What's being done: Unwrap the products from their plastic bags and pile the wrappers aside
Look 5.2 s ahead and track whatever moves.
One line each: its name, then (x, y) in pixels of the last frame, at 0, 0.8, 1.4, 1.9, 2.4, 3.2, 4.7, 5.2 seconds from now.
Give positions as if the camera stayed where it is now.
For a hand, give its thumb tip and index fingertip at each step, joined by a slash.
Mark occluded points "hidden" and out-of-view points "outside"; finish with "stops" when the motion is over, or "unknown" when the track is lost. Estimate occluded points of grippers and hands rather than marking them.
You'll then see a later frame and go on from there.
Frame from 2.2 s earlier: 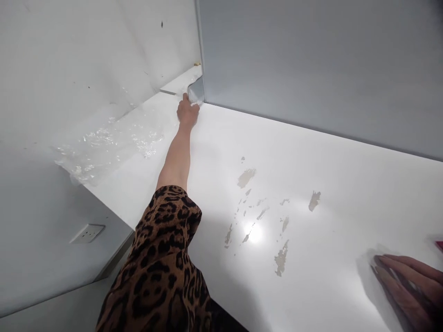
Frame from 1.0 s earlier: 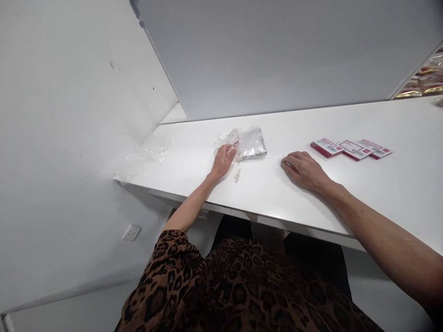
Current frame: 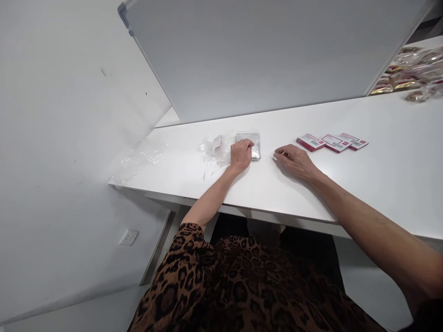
stack of silver foil pouches: (249, 146) (250, 153) (250, 154) (251, 157) (250, 155) (246, 149) (240, 146) (247, 150)
clear plastic bag: (248, 144) (246, 150) (250, 148) (246, 148) (249, 145) (252, 141) (248, 146) (257, 149)
left hand: (246, 148)/(253, 148) (213, 150)/(213, 145) (234, 140)/(235, 143) (212, 134)/(218, 139) (196, 160)/(192, 158) (238, 154)/(238, 149) (242, 138)/(250, 135) (244, 142)/(253, 141)
right hand: (276, 155)/(273, 156) (256, 147)/(258, 133) (261, 133)/(267, 139) (256, 148)/(264, 146) (264, 139)/(268, 140) unknown

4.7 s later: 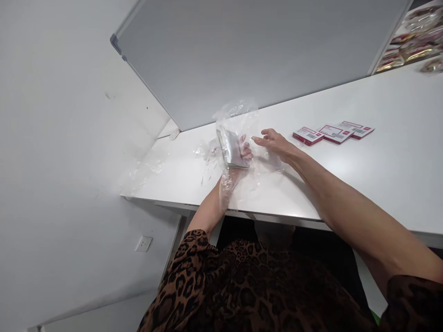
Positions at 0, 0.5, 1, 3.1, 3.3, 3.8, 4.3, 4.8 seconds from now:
stack of silver foil pouches: (233, 148) (240, 152) (235, 152) (276, 135) (281, 131) (290, 129) stops
clear plastic bag: (241, 148) (250, 150) hidden (152, 155) (153, 168) (148, 171) stops
clear plastic bag: (208, 151) (208, 151) (208, 151) (208, 151) (208, 151) (208, 151) (212, 149) (233, 144)
small red and white card pack: hidden (215, 149) (215, 149) (215, 149) (215, 149) (215, 149) (218, 147) (250, 152)
right hand: (251, 139)/(258, 135) (260, 136)/(268, 137) (234, 149)/(240, 137) (278, 135)/(276, 127) (276, 138)/(273, 133) (271, 139)/(269, 137) (265, 141)/(264, 141) (255, 139)/(257, 140)

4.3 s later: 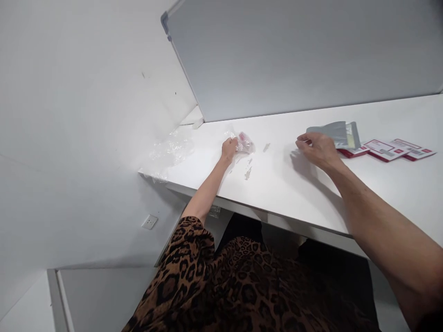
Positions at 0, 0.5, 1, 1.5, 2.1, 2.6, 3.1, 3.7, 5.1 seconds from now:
clear plastic bag: (240, 142) (266, 141) (269, 139) (277, 129) (266, 122) (265, 123) (261, 123) (255, 126) (233, 151)
small red and white card pack: (244, 142) (280, 152) (277, 158) (269, 156) (271, 148) (283, 148) (278, 154) (277, 153) (265, 157)
left hand: (238, 138)/(234, 143) (252, 131)/(258, 131) (241, 131)/(255, 134) (263, 142)/(261, 147) (253, 137)/(253, 142) (250, 132)/(252, 138) (243, 132)/(252, 134) (240, 133)/(248, 134) (217, 153)/(220, 153)
right hand: (298, 144)/(298, 144) (289, 139)/(289, 141) (291, 133)/(297, 141) (306, 127)/(313, 130) (268, 152)/(273, 144) (286, 153)/(292, 138) (286, 140)/(302, 117) (275, 158)/(280, 150) (262, 167)/(259, 166)

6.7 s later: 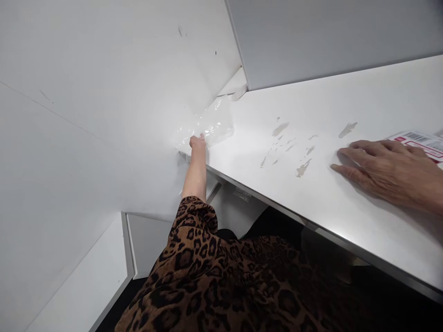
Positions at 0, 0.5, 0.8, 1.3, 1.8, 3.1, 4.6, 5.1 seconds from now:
clear plastic bag: (231, 128) (216, 124) stops
small red and white card pack: (419, 143) (419, 143) (419, 143) (432, 133) (398, 139) outside hidden hidden
right hand: (339, 166)/(339, 161) (338, 160)/(337, 163) outside outside outside outside unknown

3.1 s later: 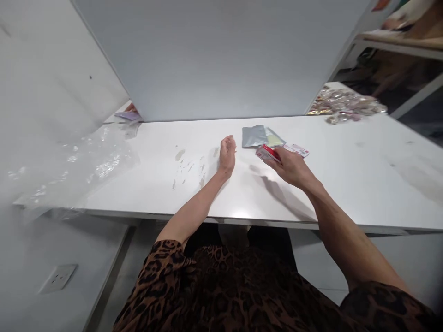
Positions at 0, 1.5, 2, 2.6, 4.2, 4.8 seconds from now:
red and white barcode card pack: (299, 150) (300, 150) (304, 152) (289, 154) (298, 146) (337, 122)
red and white barcode card pack: (290, 152) (290, 152) (290, 152) (289, 157) (299, 149) (338, 125)
left hand: (232, 137)/(233, 137) (245, 154)/(245, 146) (247, 154)/(248, 146) (247, 154)/(249, 145) (246, 153)/(248, 145) (244, 155)/(244, 147)
right hand: (265, 160)/(274, 161) (303, 157)/(304, 155) (296, 153)/(313, 152) (285, 160)/(291, 152) (302, 154)/(301, 150) (334, 132)/(340, 129)

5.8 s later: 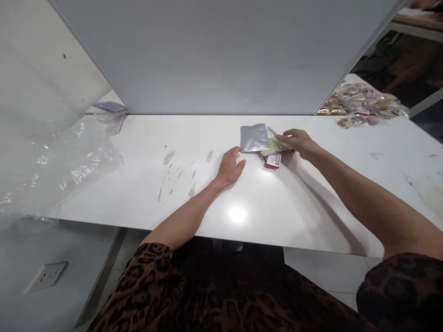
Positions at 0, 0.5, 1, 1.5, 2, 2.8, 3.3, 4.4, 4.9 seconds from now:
stack of silver foil pouches: (261, 139) (235, 133) (296, 121) (367, 107) hidden hidden hidden hidden hidden
red and white barcode card pack: (273, 160) (273, 160) (273, 160) (273, 160) (273, 160) (269, 157) (251, 166) (348, 145) hidden
left hand: (242, 161)/(244, 150) (243, 161)/(246, 151) (241, 158)/(241, 148) (238, 158)/(238, 149) (235, 157)/(235, 151) (238, 156)/(241, 148) (251, 161)/(255, 151) (245, 160)/(245, 150) (244, 160)/(244, 153)
right hand: (272, 136)/(280, 138) (238, 137)/(250, 134) unknown

